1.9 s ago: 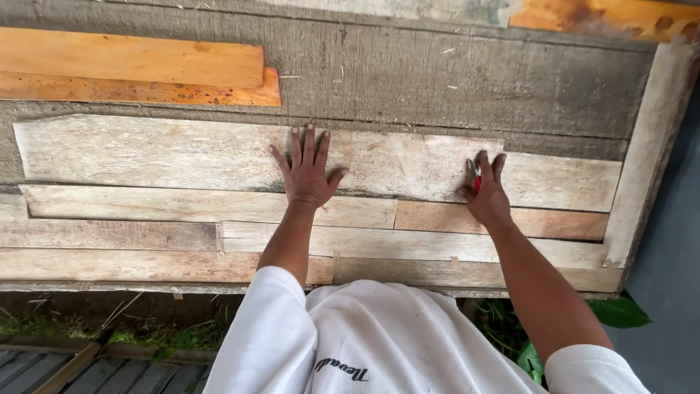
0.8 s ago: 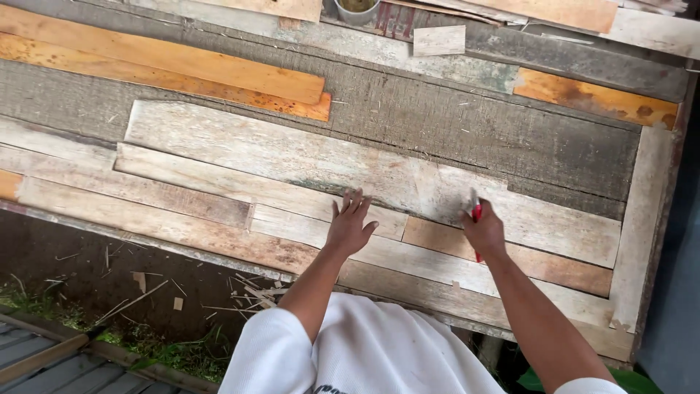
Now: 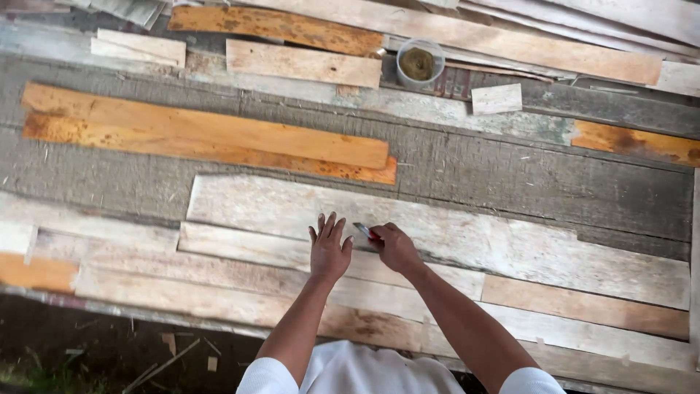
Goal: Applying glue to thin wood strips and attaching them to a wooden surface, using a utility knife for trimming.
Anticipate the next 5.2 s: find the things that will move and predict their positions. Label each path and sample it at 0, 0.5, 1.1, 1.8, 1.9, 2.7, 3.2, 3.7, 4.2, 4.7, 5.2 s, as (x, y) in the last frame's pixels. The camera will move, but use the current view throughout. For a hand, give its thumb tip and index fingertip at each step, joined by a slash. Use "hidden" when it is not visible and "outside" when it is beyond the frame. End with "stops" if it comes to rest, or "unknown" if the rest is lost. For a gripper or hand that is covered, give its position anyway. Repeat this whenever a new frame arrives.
clear plastic cup of brown glue: (420, 62) (420, 62) (420, 62) (426, 68) (434, 82) (429, 244) stops
thin tan strip of paper tape: hidden hidden (382, 43) (460, 117) (465, 133) (419, 268) (408, 275) (419, 266) (426, 262) (422, 264) (443, 290)
left hand: (350, 237)/(344, 220) (344, 139)/(342, 131) (368, 85)/(368, 78) (415, 90)/(417, 89) (422, 109)/(422, 105) (428, 282)/(415, 259) (399, 269)/(402, 261) (399, 240)/(398, 239) (407, 235)/(405, 233) (404, 235)/(405, 236) (371, 221)/(377, 218)
right hand: (371, 242)/(371, 233) (381, 107)/(384, 93) (392, 35)/(393, 33) (453, 123)/(446, 128) (457, 137)/(449, 143) (419, 280)/(421, 282) (434, 295)/(429, 299) (447, 290)/(444, 288) (451, 295)/(449, 286) (442, 295)/(435, 295) (449, 296)/(444, 292)

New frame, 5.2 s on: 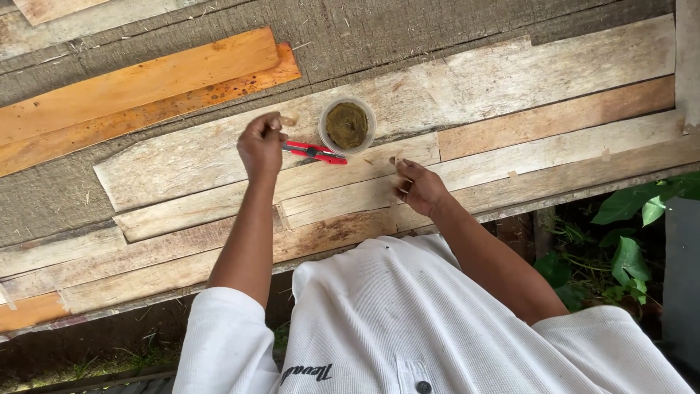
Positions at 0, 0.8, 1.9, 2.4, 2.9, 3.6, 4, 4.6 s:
thin tan strip of paper tape: (394, 161) (369, 153) (353, 112) (355, 110) (376, 115) (373, 133) (356, 143) (350, 144)
left hand: (275, 123)/(280, 117) (328, 146)/(331, 134) (340, 108)/(319, 94) (336, 110)/(311, 89) (357, 104)/(319, 87) (372, 144)/(341, 132) (359, 146)/(344, 136) (341, 154)/(337, 142)
right hand: (400, 164)/(397, 162) (375, 151)/(372, 153) (367, 112)/(369, 107) (367, 110)/(369, 106) (394, 121)/(399, 117) (385, 128)/(386, 122) (367, 132)/(366, 121) (362, 136)/(369, 106)

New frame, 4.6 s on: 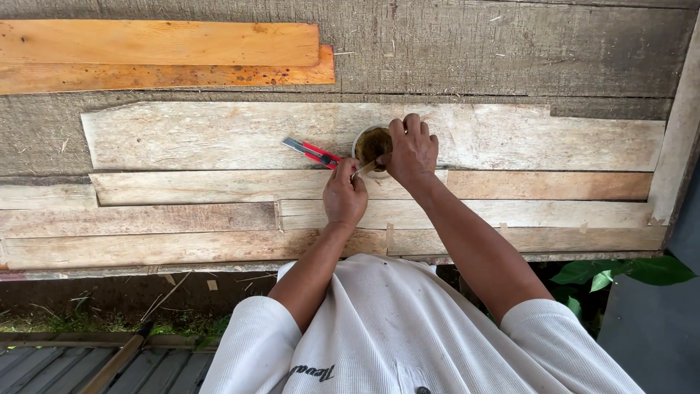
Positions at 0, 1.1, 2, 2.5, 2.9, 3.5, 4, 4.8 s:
thin tan strip of paper tape: (369, 166) (405, 209) (471, 218) (474, 211) (454, 202) (448, 192) (451, 194) (449, 189)
left hand: (357, 174)/(357, 162) (387, 210)/(394, 195) (476, 204)/(492, 198) (484, 206)/(504, 202) (455, 177)/(462, 171) (448, 165)/(454, 152) (450, 166)/(458, 157) (452, 156)/(452, 147)
right hand: (380, 161)/(397, 136) (393, 224)/(413, 187) (469, 232)/(460, 230) (464, 222)/(460, 220) (450, 228)/(449, 225) (446, 219)/(445, 220) (453, 219)/(451, 220) (451, 215)/(448, 219)

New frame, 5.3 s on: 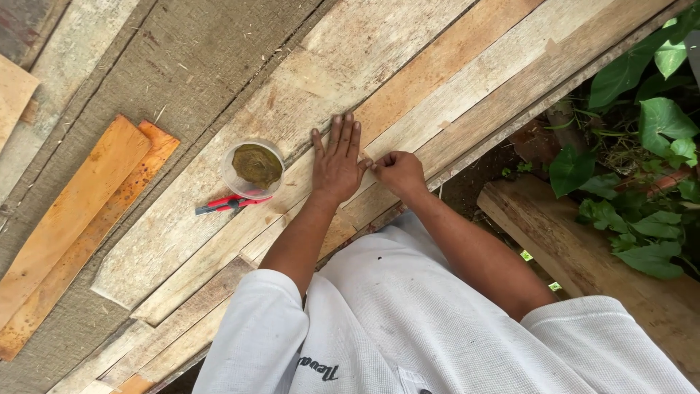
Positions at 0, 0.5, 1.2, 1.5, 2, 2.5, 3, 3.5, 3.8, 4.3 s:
thin tan strip of paper tape: (367, 160) (366, 157) (354, 145) (355, 147) (357, 149) (361, 154) (357, 149) (364, 155) stops
left hand: (372, 157)/(358, 122) (362, 149)/(352, 117) (328, 128)/(305, 111) (335, 129)/(306, 112) (336, 130)/(306, 111) (335, 130)/(306, 110) (332, 128)/(310, 107) (356, 136)/(314, 105) (363, 140)/(317, 106) (372, 148)/(323, 107)

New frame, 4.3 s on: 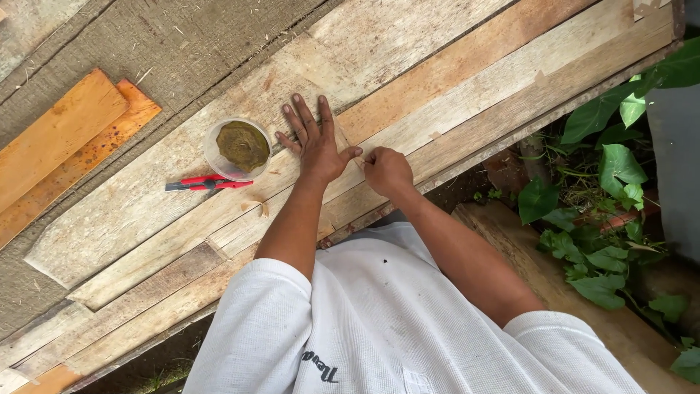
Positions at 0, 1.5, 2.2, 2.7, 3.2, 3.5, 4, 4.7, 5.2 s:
thin tan strip of paper tape: (354, 156) (372, 110) (375, 110) (353, 172) (324, 209) (311, 212) (292, 197) (330, 175) (254, 160)
left hand: (362, 146)/(319, 96) (333, 114)/(295, 93) (315, 113)/(296, 93) (361, 174)/(351, 163) (315, 211)/(319, 212) (301, 217)/(304, 219) (283, 205)/(284, 204) (267, 191)/(258, 184) (242, 176)/(197, 182)
right hand: (367, 166)/(369, 165) (344, 139)/(379, 111) (351, 131)/(383, 112) (361, 168)/(361, 169) (329, 207)/(333, 203) (320, 209)/(325, 197) (307, 194)/(306, 187) (341, 180)/(343, 175) (258, 160)/(269, 153)

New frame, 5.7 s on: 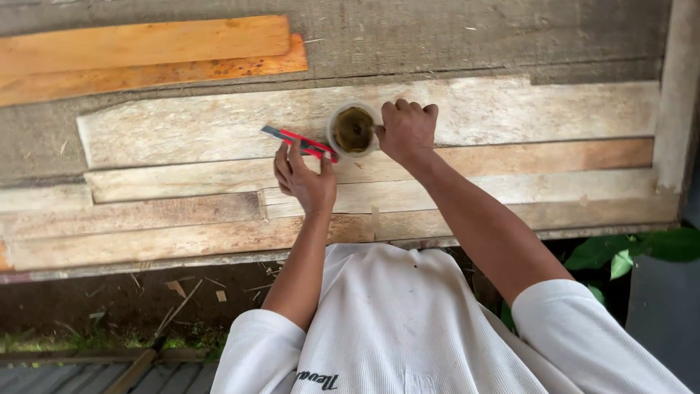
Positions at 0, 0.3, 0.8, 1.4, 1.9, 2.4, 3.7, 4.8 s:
thin tan strip of paper tape: (372, 129) (491, 153) (585, 174) (654, 180) (635, 171) (625, 168) (574, 175) (563, 182)
left hand: (329, 158)/(298, 143) (402, 163)/(398, 143) (548, 201)/(558, 170) (549, 202)/(555, 175) (535, 203)/(545, 178) (555, 200)/(563, 180) (565, 202)/(575, 181) (554, 203)/(574, 171)
right hand: (383, 129)/(390, 124) (495, 157)/(497, 158) (578, 177)/(587, 172) (630, 191)/(662, 184) (618, 185)/(643, 175) (613, 185)/(634, 175) (580, 177)/(575, 188) (561, 189)/(557, 192)

